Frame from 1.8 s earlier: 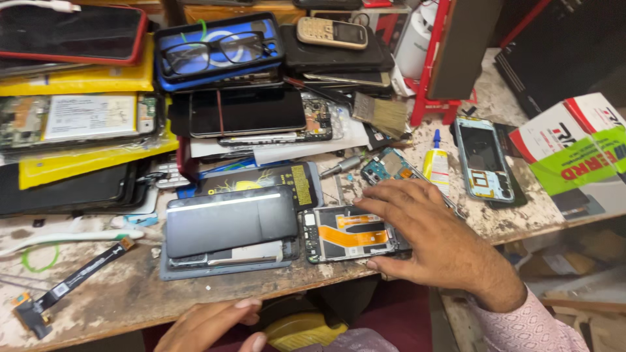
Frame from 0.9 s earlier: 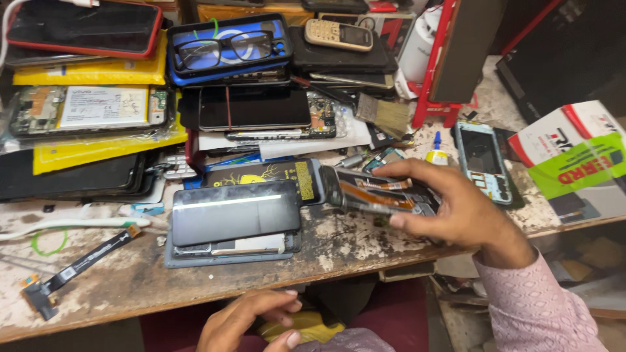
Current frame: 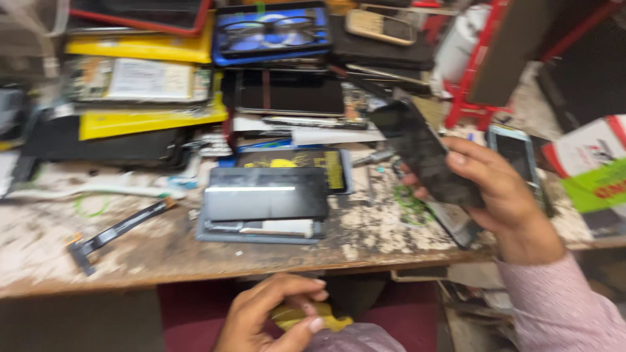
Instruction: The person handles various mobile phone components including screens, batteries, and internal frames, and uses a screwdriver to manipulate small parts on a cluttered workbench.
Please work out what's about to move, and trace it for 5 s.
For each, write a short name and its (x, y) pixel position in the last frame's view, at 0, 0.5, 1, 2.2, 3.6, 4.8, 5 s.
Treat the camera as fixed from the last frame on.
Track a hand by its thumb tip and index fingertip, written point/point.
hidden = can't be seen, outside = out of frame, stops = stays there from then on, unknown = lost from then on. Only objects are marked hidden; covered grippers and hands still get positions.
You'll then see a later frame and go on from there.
phone display frame with orange flex cables: (425, 154) (426, 161) (414, 172) (257, 173) (261, 205) (349, 197) (418, 231)
left hand: (313, 323)/(316, 287) (315, 331)/(315, 291) (312, 327)/(315, 290) (218, 213)/(234, 195) (219, 249)/(230, 221) (328, 238)/(331, 212) (393, 255)/(398, 234)
right hand: (454, 157)/(422, 147) (439, 171)/(427, 150) (417, 201)/(425, 141) (376, 243)/(367, 226) (363, 230)/(366, 220) (476, 220)/(482, 216) (532, 263)/(537, 260)

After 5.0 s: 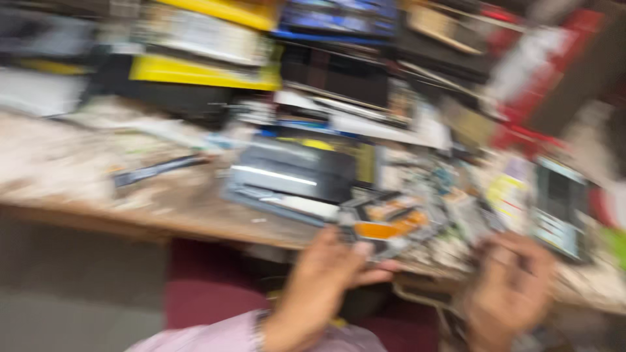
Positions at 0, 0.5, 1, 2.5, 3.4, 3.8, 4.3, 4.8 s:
phone display frame with orange flex cables: (391, 223) (341, 197) (354, 187) stops
left hand: (362, 247)/(370, 226) (321, 276)/(298, 224) (303, 308)/(285, 230) (380, 220)/(377, 215) (373, 199)/(371, 192) (363, 205)/(364, 199) (369, 210)/(370, 202) (450, 257)/(435, 236)
right hand: (503, 259)/(507, 256) (454, 233)/(457, 232) (426, 226)/(440, 220) (456, 241)/(475, 242) (467, 248)/(488, 244) (466, 248)/(487, 244) (458, 246)/(477, 242) (440, 250)/(462, 240)

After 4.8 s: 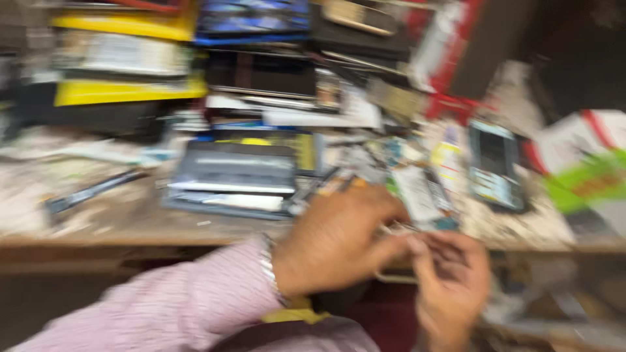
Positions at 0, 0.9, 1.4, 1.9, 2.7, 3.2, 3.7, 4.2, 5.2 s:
phone display frame with orange flex cables: (342, 178) (342, 178) (342, 178) (342, 178) (342, 178) (342, 178) (333, 194) (336, 188) (340, 176)
left hand: (412, 244)/(400, 226) (261, 250)/(264, 245) (263, 236)/(265, 209) (235, 203)/(250, 143) (228, 214)/(235, 163) (312, 189)/(303, 176) (317, 171)/(314, 154) (325, 162)/(320, 159) (326, 149)/(321, 148)
right hand: (421, 245)/(441, 234) (294, 257)/(296, 243) (315, 244)/(315, 240) (352, 243)/(353, 237) (359, 216)/(358, 218) (363, 239)/(364, 235) (381, 231)/(384, 229) (385, 231)/(386, 229) (364, 175)/(359, 168)

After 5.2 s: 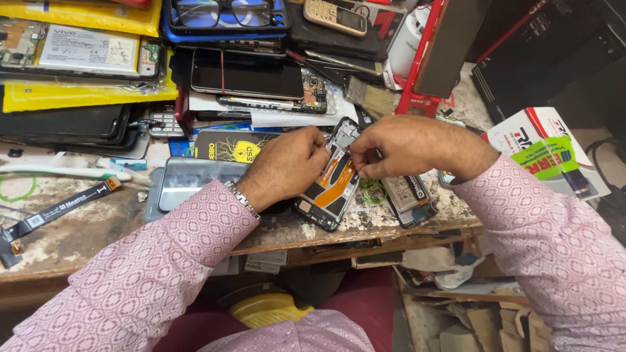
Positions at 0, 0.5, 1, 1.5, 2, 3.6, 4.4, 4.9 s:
phone display frame with orange flex cables: (335, 176) (338, 171) (334, 164) (336, 159) (336, 157) outside outside outside
left hand: (326, 150)/(319, 149) (324, 146)/(317, 146) (319, 140)/(313, 141) (317, 138)/(314, 140) (319, 130)/(316, 131) outside outside outside
right hand: (365, 176)/(359, 169) (375, 164)/(376, 152) (357, 197)/(352, 170) (370, 194)/(364, 159) (357, 185)/(352, 159) unknown

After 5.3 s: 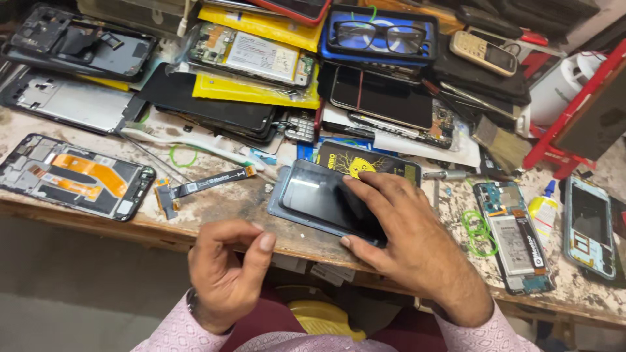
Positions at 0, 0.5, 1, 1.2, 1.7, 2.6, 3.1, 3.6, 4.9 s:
black-screen Oppo phone with exposed battery: (335, 200) (332, 196) (357, 163) (396, 157) (354, 186) (342, 188) (357, 247) (346, 240) (342, 236)
left hand: (266, 238)/(251, 229) (270, 231)/(254, 222) (282, 225)/(274, 212) (317, 208)/(316, 182) (336, 189)/(353, 190) (330, 206)/(342, 196) (250, 222)/(364, 229) (313, 223)/(370, 215) (311, 221)/(363, 209)
right hand: (349, 240)/(352, 178) (345, 230)/(347, 178) (391, 187)/(379, 162) (440, 159)/(395, 143) (400, 196)/(360, 180) (363, 225)/(374, 185) (396, 205)/(405, 151) (367, 227)/(385, 211) (373, 235)/(368, 206)

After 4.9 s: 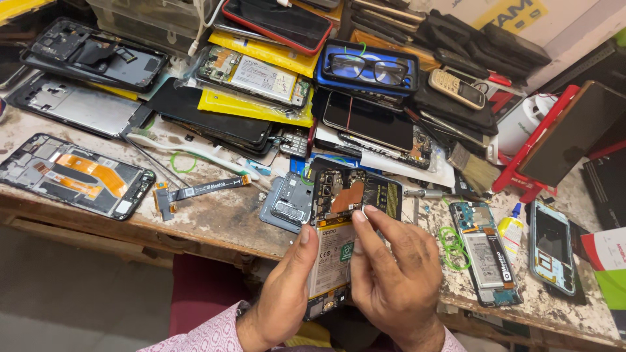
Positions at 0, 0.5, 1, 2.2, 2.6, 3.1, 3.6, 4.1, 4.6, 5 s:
black-screen Oppo phone with exposed battery: (334, 242) (334, 244) (335, 243) (333, 246) (336, 234) (332, 246) (335, 260) (324, 260) (325, 249) (310, 234)
left hand: (305, 229)/(351, 220) (304, 229)/(354, 222) (309, 234)/(347, 208) (308, 233)/(343, 205) (324, 247)/(345, 210) (307, 241)/(342, 208) (327, 270)/(340, 211) (286, 238)/(337, 230) (286, 230)/(337, 229) (272, 208)/(346, 210)
right hand: (361, 242)/(357, 214) (361, 244)/(354, 219) (357, 245)/(357, 221) (353, 247)/(352, 221) (351, 252)/(353, 225) (352, 249)/(354, 221) (355, 267)/(354, 227) (363, 260)/(363, 219) (363, 264)/(373, 228) (363, 265)/(367, 226)

